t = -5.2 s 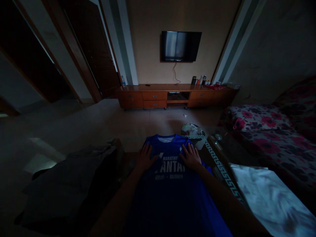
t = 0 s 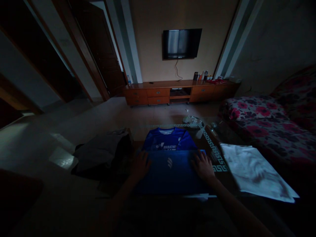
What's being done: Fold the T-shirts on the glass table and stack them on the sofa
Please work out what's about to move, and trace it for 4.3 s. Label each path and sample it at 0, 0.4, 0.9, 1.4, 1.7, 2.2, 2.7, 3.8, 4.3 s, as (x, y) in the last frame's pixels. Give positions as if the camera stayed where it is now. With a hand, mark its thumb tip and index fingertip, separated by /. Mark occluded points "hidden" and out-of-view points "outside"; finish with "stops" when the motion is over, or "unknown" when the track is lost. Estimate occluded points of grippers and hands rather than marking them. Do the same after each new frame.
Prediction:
left hand: (149, 161)/(147, 154) (150, 161)/(149, 152) (158, 167)/(157, 157) (152, 171)/(151, 160) (145, 170)/(142, 159) (146, 166)/(141, 157) (144, 158)/(141, 150) (149, 133)/(149, 131) (143, 144)/(143, 142)
right hand: (193, 161)/(195, 154) (191, 161)/(193, 153) (180, 166)/(182, 156) (183, 173)/(183, 161) (197, 172)/(199, 160) (195, 166)/(197, 156) (192, 156)/(194, 148) (183, 130)/(183, 129) (196, 140)/(195, 140)

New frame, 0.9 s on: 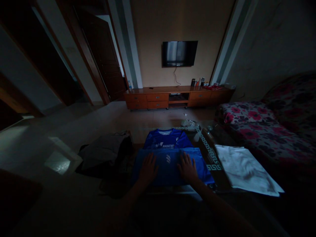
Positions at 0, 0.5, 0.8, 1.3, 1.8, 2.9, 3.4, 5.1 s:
blue marathon T-shirt: (169, 160) (168, 160) (169, 160) (168, 161) (168, 161) (169, 162) (168, 160) (169, 167)
left hand: (157, 165)/(156, 156) (152, 169)/(151, 159) (145, 168)/(142, 158) (146, 165)/(142, 157) (144, 158)/(141, 150) (149, 134)/(149, 133) (144, 143)/(144, 142) (154, 163)/(157, 160)
right hand: (178, 164)/(180, 156) (180, 171)/(180, 160) (193, 170)/(195, 159) (191, 165)/(194, 156) (189, 156)/(191, 148) (181, 132)/(181, 131) (192, 140)/(192, 140) unknown

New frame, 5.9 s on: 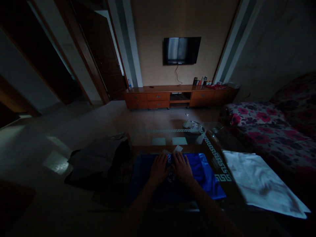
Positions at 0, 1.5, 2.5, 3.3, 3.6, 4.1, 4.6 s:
left hand: (169, 166)/(168, 155) (157, 164)/(152, 153) (147, 162)/(141, 154) (160, 170)/(158, 159) (161, 174)/(158, 159) (164, 174)/(161, 160) (165, 182)/(163, 168)
right hand: (173, 164)/(174, 154) (179, 163)/(182, 153) (189, 160)/(195, 153) (181, 167)/(184, 157) (178, 170)/(183, 158) (174, 170)/(179, 157) (178, 177)/(178, 166)

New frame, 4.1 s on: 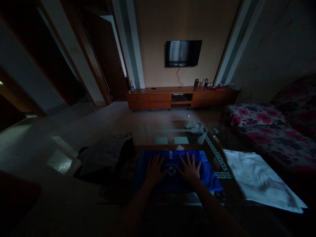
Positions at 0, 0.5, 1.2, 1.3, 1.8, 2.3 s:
left hand: (167, 170)/(164, 157) (168, 177)/(166, 165) (158, 179)/(153, 164) (158, 179)/(152, 164) (152, 176)/(146, 163) (146, 173)/(138, 162)
right hand: (177, 166)/(181, 155) (180, 173)/(180, 163) (190, 175)/(195, 164) (191, 175)/(196, 164) (196, 172)/(203, 162) (202, 170)/(210, 163)

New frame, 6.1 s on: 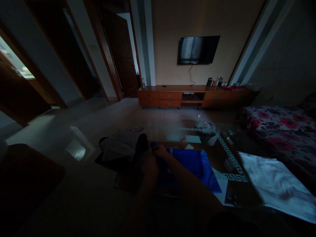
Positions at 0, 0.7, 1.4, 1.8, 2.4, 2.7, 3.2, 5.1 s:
blue marathon T-shirt: (184, 169) (192, 163) (197, 168) (199, 177) (194, 178) (190, 180) (183, 176) (182, 170)
left hand: (155, 162)/(154, 160) (204, 176)/(206, 166) (199, 185)/(196, 175) (200, 196)/(197, 189) (188, 170)/(181, 148) (187, 169)/(185, 165) (176, 162)/(172, 152) (167, 178)/(170, 177)
right hand: (153, 152)/(150, 151) (201, 155)/(191, 144) (207, 161)/(210, 156) (201, 163)/(202, 162) (196, 170)/(193, 165) (196, 171)/(193, 161) (200, 177)/(202, 176) unknown

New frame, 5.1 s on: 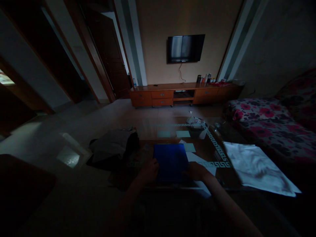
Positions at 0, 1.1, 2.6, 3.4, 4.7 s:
left hand: (157, 171)/(159, 171) (169, 185)/(169, 161) (154, 162)/(152, 160) (158, 172)/(165, 158) (169, 176)/(167, 163)

